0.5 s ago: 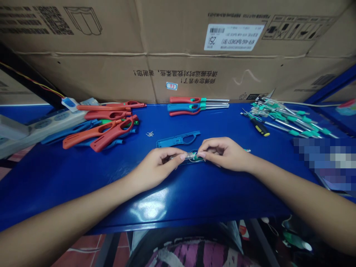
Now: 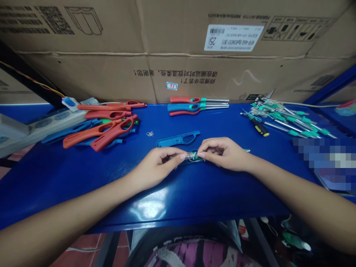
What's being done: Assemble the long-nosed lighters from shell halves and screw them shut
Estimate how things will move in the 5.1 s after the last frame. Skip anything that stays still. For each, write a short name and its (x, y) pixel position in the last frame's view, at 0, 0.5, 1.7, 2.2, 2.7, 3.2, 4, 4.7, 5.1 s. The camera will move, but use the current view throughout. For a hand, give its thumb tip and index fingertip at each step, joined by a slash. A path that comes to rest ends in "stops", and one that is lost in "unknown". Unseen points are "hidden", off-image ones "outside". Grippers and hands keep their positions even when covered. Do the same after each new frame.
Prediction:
left hand: (188, 157)/(191, 158) (189, 158)/(192, 158) (189, 158)/(192, 161) (188, 157)/(193, 157) (188, 157)/(190, 164) (188, 157)/(192, 159) (181, 158)/(182, 160) (180, 163)/(184, 163) (181, 164)/(184, 162)
right hand: (198, 156)/(199, 159) (198, 156)/(198, 159) (197, 156)/(198, 158) (198, 153)/(198, 155) (196, 155)/(197, 156) (196, 155)/(196, 156) (199, 147)/(194, 148) (201, 167)/(186, 164) (202, 167)/(187, 163)

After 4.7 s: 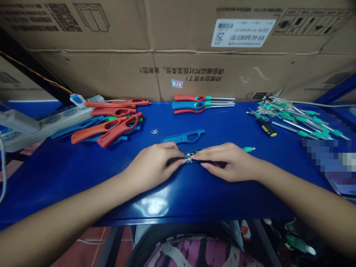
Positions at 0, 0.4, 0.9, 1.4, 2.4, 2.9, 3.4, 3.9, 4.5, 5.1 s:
left hand: (184, 161)/(188, 161) (185, 163)/(188, 161) (185, 161)/(189, 161) (186, 164)/(188, 159) (182, 165)/(199, 160) (183, 164)/(200, 159) (182, 165)/(201, 160) stops
right hand: (206, 166)/(190, 162) (206, 166)/(191, 162) (206, 160)/(195, 155) (211, 159)/(209, 158) (215, 160)/(210, 163) (212, 164)/(203, 162) (210, 163)/(203, 162) stops

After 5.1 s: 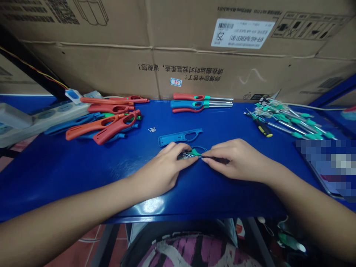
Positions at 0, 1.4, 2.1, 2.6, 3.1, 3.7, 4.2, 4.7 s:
blue lighter shell half (cover): (180, 137) (186, 141) (187, 153) (186, 154) (186, 152) (187, 145) (188, 156) (184, 161)
blue lighter shell half (base): (188, 156) (181, 157) (186, 159) (186, 160) (186, 155) (187, 148) (189, 162) (185, 164)
green igniter with long metal nozzle: (197, 154) (197, 153) (201, 150) (200, 151) hidden hidden (205, 158) (251, 139)
left hand: (177, 165)/(200, 158) (178, 150)/(183, 135) (179, 161)/(176, 153) (178, 163)/(177, 154) (184, 158)/(184, 153) (184, 152)/(185, 147) (188, 167)/(190, 152) (189, 166)/(190, 159)
right hand: (206, 161)/(200, 162) (202, 138)/(199, 132) (199, 158)/(194, 148) (198, 159)/(192, 147) (199, 158)/(201, 154) (205, 149)/(205, 143) (200, 153)/(205, 156) (199, 160)/(197, 157)

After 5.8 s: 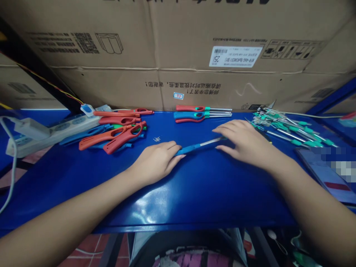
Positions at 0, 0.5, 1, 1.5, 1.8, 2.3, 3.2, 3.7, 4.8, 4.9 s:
blue lighter shell half (cover): (186, 150) (189, 156) (186, 158) (184, 165) (182, 168) (183, 166) (189, 155) (194, 158) (200, 163) (200, 163)
green igniter with long metal nozzle: (211, 142) (208, 152) (206, 153) (204, 160) (205, 161) (204, 160) (212, 152) (219, 155) (226, 158) (227, 159)
black and yellow screwdriver: (263, 138) (263, 138) (263, 138) (263, 138) (263, 138) (263, 138) hidden hidden (279, 101) (240, 112)
left hand: (183, 157)/(181, 152) (188, 163)/(185, 158) (191, 161)/(183, 173) (191, 167)/(181, 179) (194, 165)/(190, 182) (192, 164)/(187, 177) (189, 162)/(186, 153) (187, 164)/(189, 153) (187, 168)/(194, 157) (187, 169)/(193, 158)
right hand: (217, 147)/(213, 133) (207, 155)/(204, 151) (211, 154)/(205, 152) (211, 159)/(201, 158) (212, 161)/(201, 159) (209, 160)/(201, 159) (212, 155)/(211, 155) (218, 157)/(218, 155) (274, 98)/(270, 103) (246, 105)/(239, 109)

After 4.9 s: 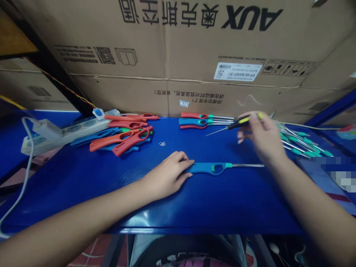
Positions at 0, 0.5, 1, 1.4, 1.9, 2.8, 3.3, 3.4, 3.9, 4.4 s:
black and yellow screwdriver: (243, 121) (186, 134) (192, 127) (227, 131) (225, 137) (227, 137) (223, 144) (225, 145) (223, 145) (220, 148)
small silver screw: hidden hidden (160, 135) (194, 151) (194, 162) (196, 167) (199, 174) (200, 175) (198, 170) (197, 171)
left hand: (191, 174)/(197, 163) (193, 175)/(198, 165) (195, 177)/(199, 165) (201, 181)/(202, 161) (197, 167)/(198, 167) (198, 171)/(200, 171) (201, 181)/(203, 182) (202, 183)/(204, 180) (197, 182)/(202, 165) (198, 183)/(203, 167)
right hand: (248, 115)/(242, 119) (188, 135)/(185, 130) (201, 123)/(196, 121) (234, 116)/(231, 124) (226, 126)/(228, 130) (224, 131)/(227, 130) (207, 165)/(221, 128) (207, 166)/(223, 129) (205, 162)/(222, 129) (204, 164)/(217, 134)

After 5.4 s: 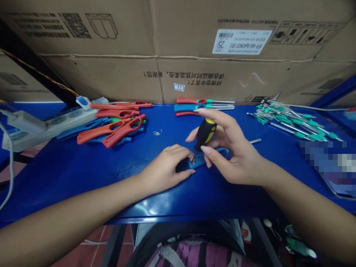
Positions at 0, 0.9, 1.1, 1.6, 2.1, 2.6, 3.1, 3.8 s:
blue lighter shell half (cover): (200, 160) (202, 161) (203, 162) (205, 163) stops
green igniter with long metal nozzle: (250, 142) (236, 148) hidden hidden hidden hidden (267, 146) hidden
black and yellow screwdriver: (205, 133) (216, 138) (206, 134) (221, 140) (209, 133) (220, 146) (209, 141) (209, 142)
small silver screw: (194, 162) (196, 162) (197, 163) (199, 165) (200, 165) (203, 166) stops
left hand: (195, 171)/(194, 163) (195, 171)/(197, 163) (197, 174)/(198, 165) (198, 176)/(201, 166) stops
right hand: (204, 151)/(200, 113) (206, 146)/(199, 121) (214, 139)/(199, 114) (210, 143)/(203, 121) (218, 137)/(201, 112) (209, 155)/(199, 132) (217, 147)/(197, 124) (213, 146)/(196, 126)

